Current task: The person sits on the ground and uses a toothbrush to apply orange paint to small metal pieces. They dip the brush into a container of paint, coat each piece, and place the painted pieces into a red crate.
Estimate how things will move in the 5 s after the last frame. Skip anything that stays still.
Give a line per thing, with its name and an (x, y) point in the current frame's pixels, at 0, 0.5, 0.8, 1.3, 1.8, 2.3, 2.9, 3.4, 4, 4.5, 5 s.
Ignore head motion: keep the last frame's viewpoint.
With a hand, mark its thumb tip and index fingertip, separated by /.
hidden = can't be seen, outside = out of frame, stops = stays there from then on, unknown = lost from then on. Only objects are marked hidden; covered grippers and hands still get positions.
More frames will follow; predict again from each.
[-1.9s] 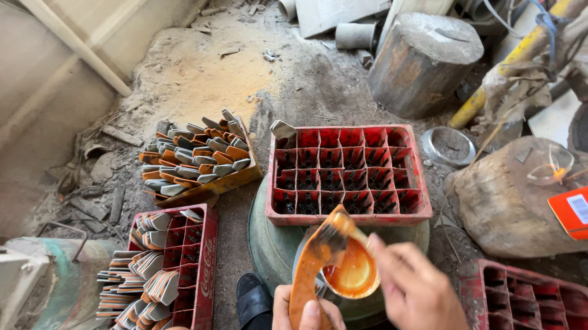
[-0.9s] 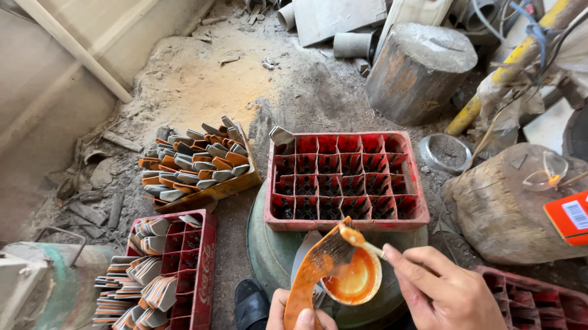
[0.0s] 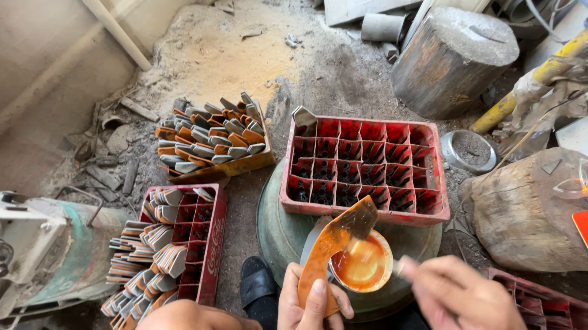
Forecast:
white and red toothbrush: (393, 265) (370, 274) (357, 294) (346, 301) (381, 232) (400, 233) (364, 267) (371, 270) (391, 272) (388, 257) (388, 273)
curved orange piece with dark patches: (325, 246) (337, 258) (336, 259) (334, 258) (320, 252) (309, 251) (280, 249) (315, 241) (325, 235) (349, 253) (353, 256)
left hand: (314, 283)/(317, 281) (286, 304)/(325, 288) (275, 314)/(324, 288) (273, 320)/(326, 289) (275, 307)/(311, 286) (265, 294)/(294, 289) (272, 305)/(255, 266) (308, 274)/(293, 246) (316, 270)/(304, 244) (335, 288)/(319, 262) (337, 290)/(323, 265)
right hand: (415, 293)/(396, 266) (395, 305)/(370, 277) (392, 311)/(367, 292) (391, 310)/(361, 287) (397, 272)/(390, 245) (414, 256)/(408, 237) (373, 276)/(371, 274) (380, 287)/(375, 267) (407, 276)/(392, 278) (410, 286)/(392, 256) (408, 291)/(393, 262)

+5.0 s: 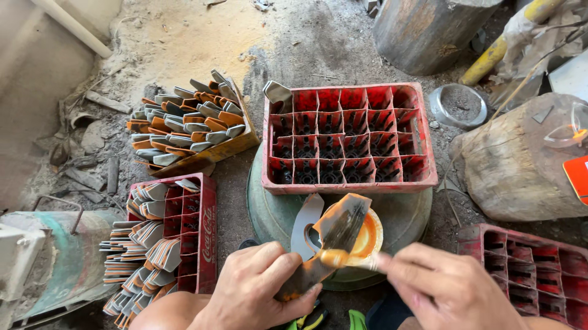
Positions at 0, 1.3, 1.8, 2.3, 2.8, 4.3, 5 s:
white and red toothbrush: (369, 263) (341, 249) (359, 242) (393, 203) (382, 229) (356, 247) (342, 290)
curved orange piece with dark patches: (331, 249) (322, 241) (330, 247) (322, 245) (317, 247) (307, 235) (342, 256)
left hand: (316, 288)/(299, 264) (310, 282)/(288, 269) (310, 284)/(294, 266) (307, 285)/(292, 265) (301, 286)/(285, 266) (313, 304)/(272, 235) outside/(315, 238)
right hand: (391, 280)/(373, 252) (363, 271)/(350, 246) (381, 258)/(369, 231) (402, 234)/(400, 204) (399, 251)/(392, 222) (373, 270)/(358, 246) (343, 304)/(356, 287)

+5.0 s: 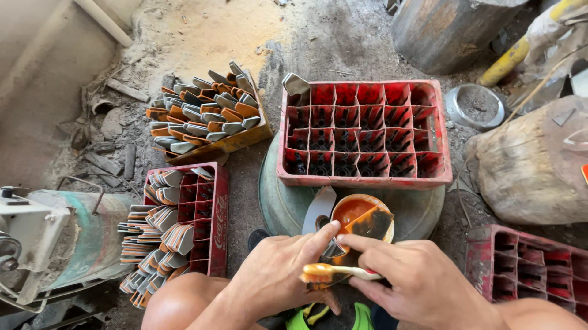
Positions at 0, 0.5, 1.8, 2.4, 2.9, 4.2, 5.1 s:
white and red toothbrush: (356, 272) (380, 245) (360, 264) (372, 241) (369, 258) (347, 264) (401, 215)
curved orange piece with dark patches: (358, 240) (332, 244) (289, 233) (340, 265) (337, 261) (312, 255) hidden
left hand: (336, 312)/(333, 220) (367, 304)/(351, 242) (317, 268)/(307, 238) (332, 295)/(356, 274) (326, 303)/(351, 288) (323, 257)/(350, 260) unknown
right hand: (356, 286)/(370, 271) (342, 283)/(362, 265) (361, 273)/(358, 259) (390, 270)/(380, 244) (391, 267)/(376, 242) (375, 261)/(380, 267) (414, 238)/(413, 212)

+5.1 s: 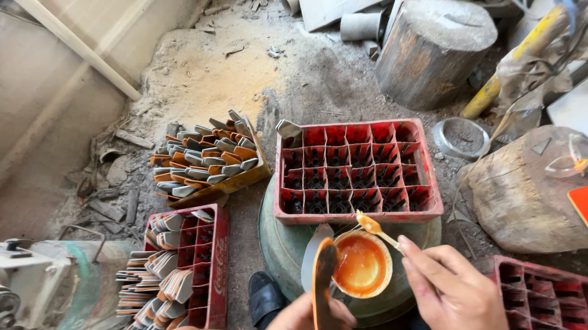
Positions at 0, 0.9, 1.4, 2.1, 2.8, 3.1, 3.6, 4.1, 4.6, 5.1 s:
white and red toothbrush: (395, 244) (380, 243) (365, 251) (378, 230) (390, 246) (396, 237) (368, 261) (430, 242) (435, 232) (452, 216)
curved orange piece with dark patches: hidden (329, 243) (322, 246) (329, 245) (336, 247) (337, 243) (342, 241) (385, 283) (375, 276) (317, 220)
right hand: (410, 267)/(406, 241) (402, 264)/(388, 234) (386, 275)/(370, 250) (391, 242)/(381, 218) (414, 255)/(403, 226) (408, 259)/(402, 231) (388, 276)/(379, 250) (423, 284)/(397, 231) (423, 261)/(394, 230) (441, 234)/(429, 200)

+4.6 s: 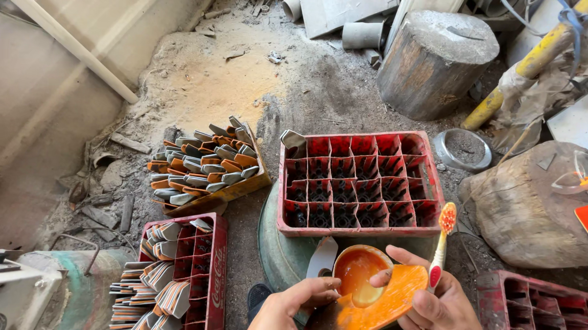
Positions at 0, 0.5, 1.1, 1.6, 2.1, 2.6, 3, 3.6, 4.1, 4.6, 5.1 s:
white and red toothbrush: (439, 258) (455, 240) (493, 258) (509, 282) (505, 279) (502, 278) (507, 282) (512, 288) (491, 298) (455, 282) (398, 269)
curved orange piece with dark patches: (379, 306) (317, 243) (291, 143) (297, 148) (297, 149) (294, 148) (295, 149) (294, 159) stops
bunch of curved gray pieces: (319, 263) (319, 263) (319, 263) (319, 263) (319, 263) (319, 263) (319, 263) (319, 263) (313, 270) (298, 273) (347, 310)
left hand: (327, 323)/(334, 282) (278, 270)/(288, 233) (283, 146)/(266, 139) (296, 144)/(266, 133) (300, 145)/(269, 131) (295, 140)/(265, 123) (291, 146)/(263, 148) (279, 188)/(261, 195) (318, 281)/(296, 265) (299, 279)/(294, 272) (328, 322)/(333, 317)
right hand: (428, 291)/(396, 254) (445, 261)/(430, 221) (472, 287)/(456, 235) (467, 307)/(461, 254) (470, 307)/(458, 252) (472, 304)/(457, 255) (474, 304)/(461, 255) (475, 319)/(472, 255) (452, 327)/(450, 268) (425, 313)/(421, 272) (375, 281)/(377, 280)

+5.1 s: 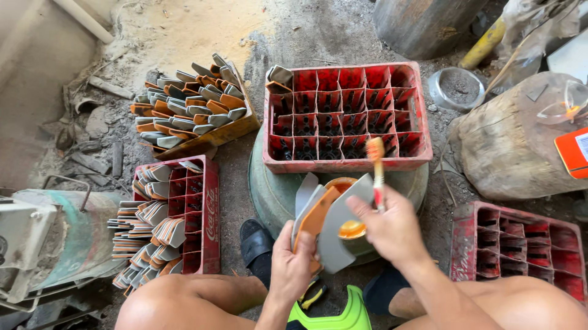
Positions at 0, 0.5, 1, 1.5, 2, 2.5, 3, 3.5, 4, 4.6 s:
white and red toothbrush: (379, 185) (369, 203) (480, 198) (390, 211) (402, 191) (387, 200) (351, 222) (377, 216) (353, 247) (357, 207)
bunch of curved gray pieces: (329, 218) (328, 223) (316, 215) (355, 228) (362, 230) (346, 224) (291, 210) (288, 211) (296, 210) (314, 221)
curved plain orange piece: (312, 220) (342, 229) (432, 186) (405, 187) stops
left hand: (312, 231)/(317, 230) (332, 233)/(336, 233) (303, 217)/(319, 210) (341, 243)/(350, 222) (363, 251)/(348, 225) (340, 245)/(334, 253) (284, 234)/(296, 247) (284, 234)/(295, 249) (291, 233)/(302, 248) (281, 234)/(318, 248)
right hand: (356, 195)/(359, 197) (354, 220)/(347, 215) (455, 195)/(451, 193) (378, 223)/(379, 194) (378, 207)/(374, 186) (379, 206)/(385, 189) (362, 229)/(353, 216) (388, 231)/(378, 217) (363, 253)/(356, 249) (363, 232)/(358, 208)

